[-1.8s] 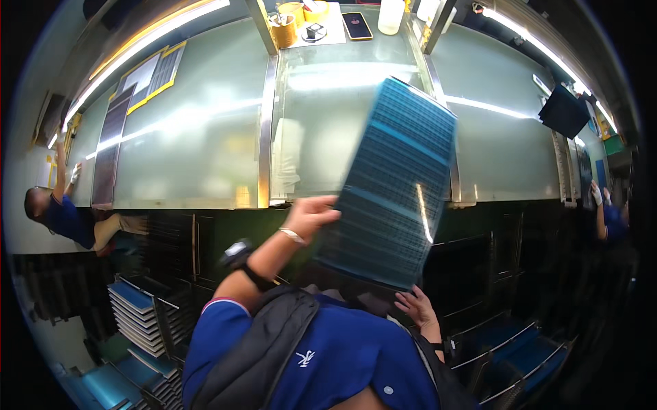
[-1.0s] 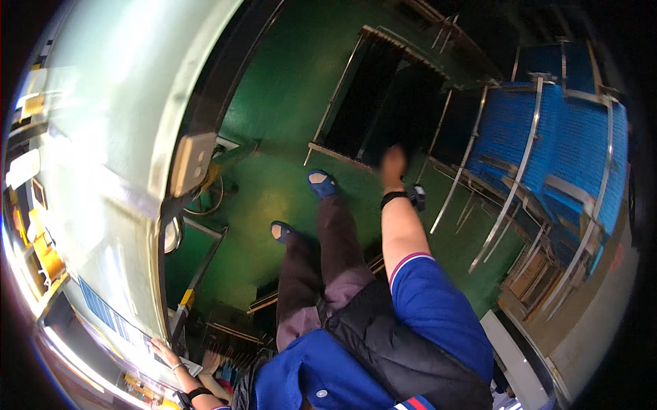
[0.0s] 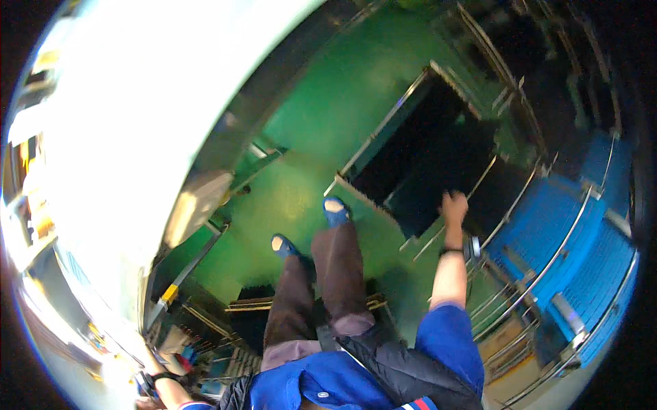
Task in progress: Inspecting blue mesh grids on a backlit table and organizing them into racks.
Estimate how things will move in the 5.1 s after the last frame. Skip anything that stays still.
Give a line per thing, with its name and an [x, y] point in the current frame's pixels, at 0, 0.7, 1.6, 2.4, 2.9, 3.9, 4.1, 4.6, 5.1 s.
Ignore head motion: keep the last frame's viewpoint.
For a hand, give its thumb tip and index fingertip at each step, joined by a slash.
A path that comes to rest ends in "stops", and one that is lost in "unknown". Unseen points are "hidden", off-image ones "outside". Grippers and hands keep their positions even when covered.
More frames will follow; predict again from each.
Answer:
blue panel: [92, 297] [112, 309] [117, 322] [108, 304] [114, 316] [106, 331] stops
transparent grid-patterned film: [92, 297] [112, 311] [116, 324] [107, 306] [113, 317] [83, 309] [106, 293] [113, 253] [117, 225]
blue panel: [441, 174] [46, 123] [117, 212] stops
left hand: [133, 331]/[132, 330] [145, 326]/[137, 321] [155, 348]/[158, 346] [170, 338]/[152, 334] [165, 342]/[159, 339] [126, 332]/[125, 318] [138, 340]/[144, 328] [117, 314]/[103, 295] [139, 307]/[120, 293]
right hand: [447, 192]/[449, 194] [144, 322]/[143, 305] [126, 259]/[133, 253] [128, 272]/[150, 283] [100, 293]/[96, 287] [91, 341]/[89, 345] [144, 325]/[138, 326] [174, 124]/[189, 105] [171, 57]/[178, 32]

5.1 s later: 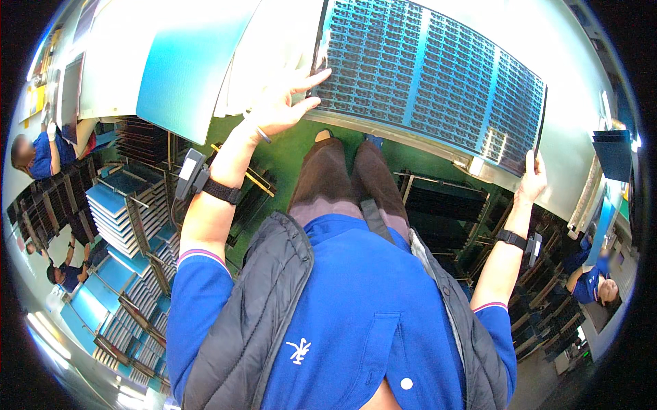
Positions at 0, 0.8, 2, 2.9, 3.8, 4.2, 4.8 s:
blue panel: [190, 67] [190, 67] [190, 67] [190, 67] [190, 67] [190, 67] [206, 18]
transparent grid-patterned film: [431, 82] [438, 85] [445, 81] [435, 91] [437, 91] hidden hidden
blue panel: [431, 82] [431, 82] [431, 82] [431, 82] [433, 91] [474, 43] [425, 55]
left hand: [317, 102]/[331, 72] [308, 107]/[334, 74] [301, 106]/[328, 70] [340, 18]/outside [302, 135]/[316, 119] outside [186, 123]/[184, 106]
right hand: [530, 152]/[535, 147] [529, 160]/[533, 155] [530, 91]/[535, 82] [508, 176]/[535, 148] [512, 173]/[521, 161] [549, 161]/[567, 160] [410, 91]/[416, 67]

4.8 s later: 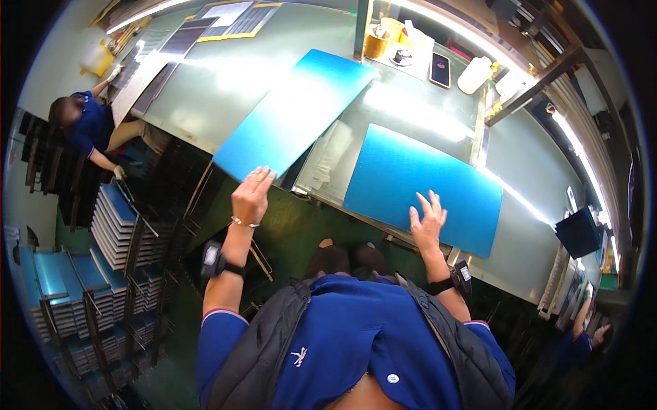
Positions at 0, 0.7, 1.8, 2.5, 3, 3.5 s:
blue panel: [293, 115] [310, 152] [473, 291] [420, 353] [420, 346] [424, 340]
blue panel: [426, 187] [442, 177] stops
transparent grid-patterned film: hidden [309, 152] [434, 176] [384, 132] [376, 135] [374, 130]
left hand: [264, 184]/[271, 172] [306, 259]/[310, 241] [365, 146]/[369, 143] [339, 134]/[341, 129] [338, 139]/[338, 133] [330, 139]/[330, 130]
right hand: [413, 209]/[419, 194] [326, 195]/[322, 193] [445, 347]/[458, 333] [399, 349]/[404, 355] [402, 345]/[408, 351] [409, 340]/[415, 344]

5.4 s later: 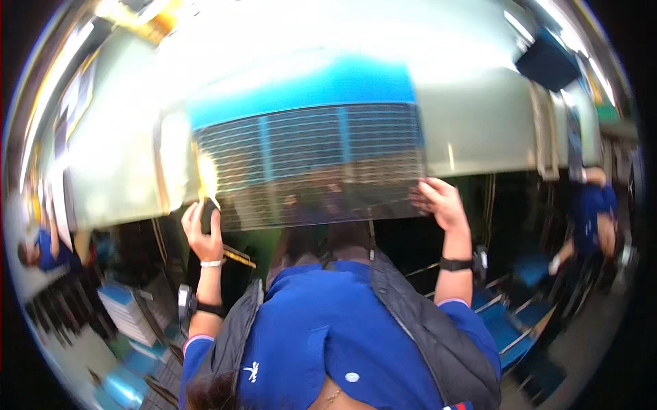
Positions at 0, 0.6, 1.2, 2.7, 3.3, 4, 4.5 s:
transparent grid-patterned film: [313, 166] [300, 112] [299, 111] [310, 113] [305, 112] [315, 115] [315, 114]
left hand: [223, 214]/[209, 205] [217, 161]/[215, 142] [224, 185]/[213, 147] [216, 190]/[213, 153] [223, 188]/[226, 162] [222, 106]/[205, 87] [226, 111]/[206, 94]
right hand: [421, 182]/[415, 178] [437, 117]/[439, 109] [436, 117]/[440, 110] [406, 62]/[409, 59] [401, 68]/[410, 55] [416, 145]/[428, 98] [379, 114]/[376, 80]

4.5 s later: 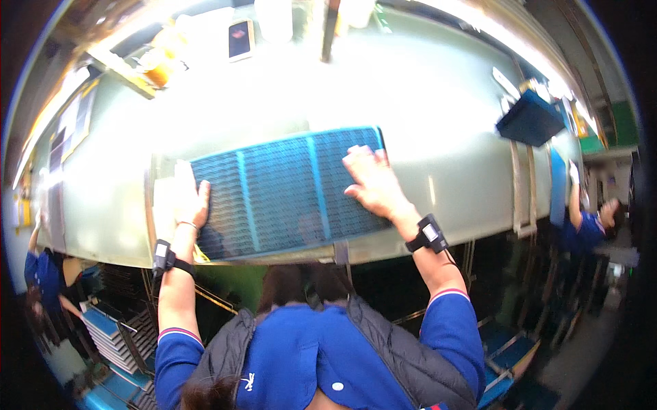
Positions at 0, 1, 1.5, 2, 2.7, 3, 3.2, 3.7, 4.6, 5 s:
blue panel: [287, 193] [261, 227] [214, 97] hidden hidden hidden hidden hidden hidden hidden
transparent grid-patterned film: [287, 193] [257, 236] [208, 104] hidden hidden hidden hidden hidden hidden hidden
left hand: [205, 183]/[185, 164] [196, 266]/[193, 256] [93, 296]/[72, 301] [145, 297]/[133, 292] [212, 254]/[189, 234] [216, 228]/[189, 213] [214, 230]/[199, 221] [209, 229]/[200, 218] [213, 224]/[203, 211] [208, 232]/[201, 219]
right hand: [349, 193]/[347, 157] [371, 218]/[370, 197] [467, 102]/[469, 90] outside [374, 140]/[380, 130] [356, 180]/[371, 164] [354, 180]/[369, 165] [357, 177]/[371, 162] [366, 171]/[379, 160] [354, 183]/[371, 167]

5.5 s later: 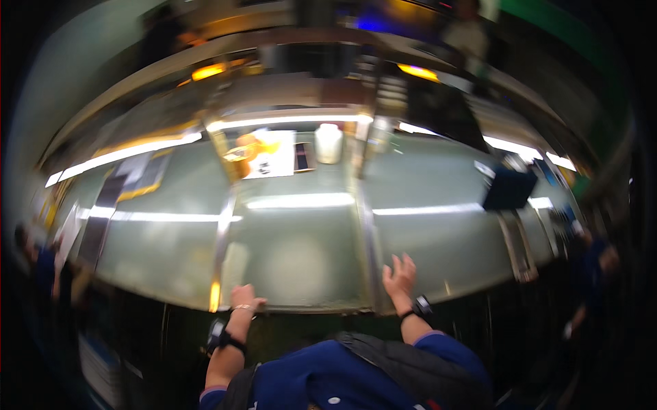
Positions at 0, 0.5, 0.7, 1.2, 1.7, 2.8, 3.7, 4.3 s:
blue panel with striped film: [443, 111] [457, 126] [465, 131] [394, 290] [237, 282] [236, 234] [241, 237] [198, 243]
blue-green panel: hidden hidden hidden hidden hidden [217, 402] [210, 404] [138, 317]
left hand: [267, 302]/[252, 294] [266, 305]/[245, 296] [265, 305]/[245, 295] [337, 340]/[338, 335] [214, 330]/[219, 320] [217, 395]/[221, 395] [210, 404]/[211, 406] [158, 354]/[152, 345]
right hand: [391, 270]/[399, 258] [476, 152]/[470, 153] [472, 162]/[473, 158] [414, 348]/[410, 343] [326, 367]/[319, 361] [291, 264]/[295, 251] [306, 268]/[305, 256] [246, 324]/[247, 305]

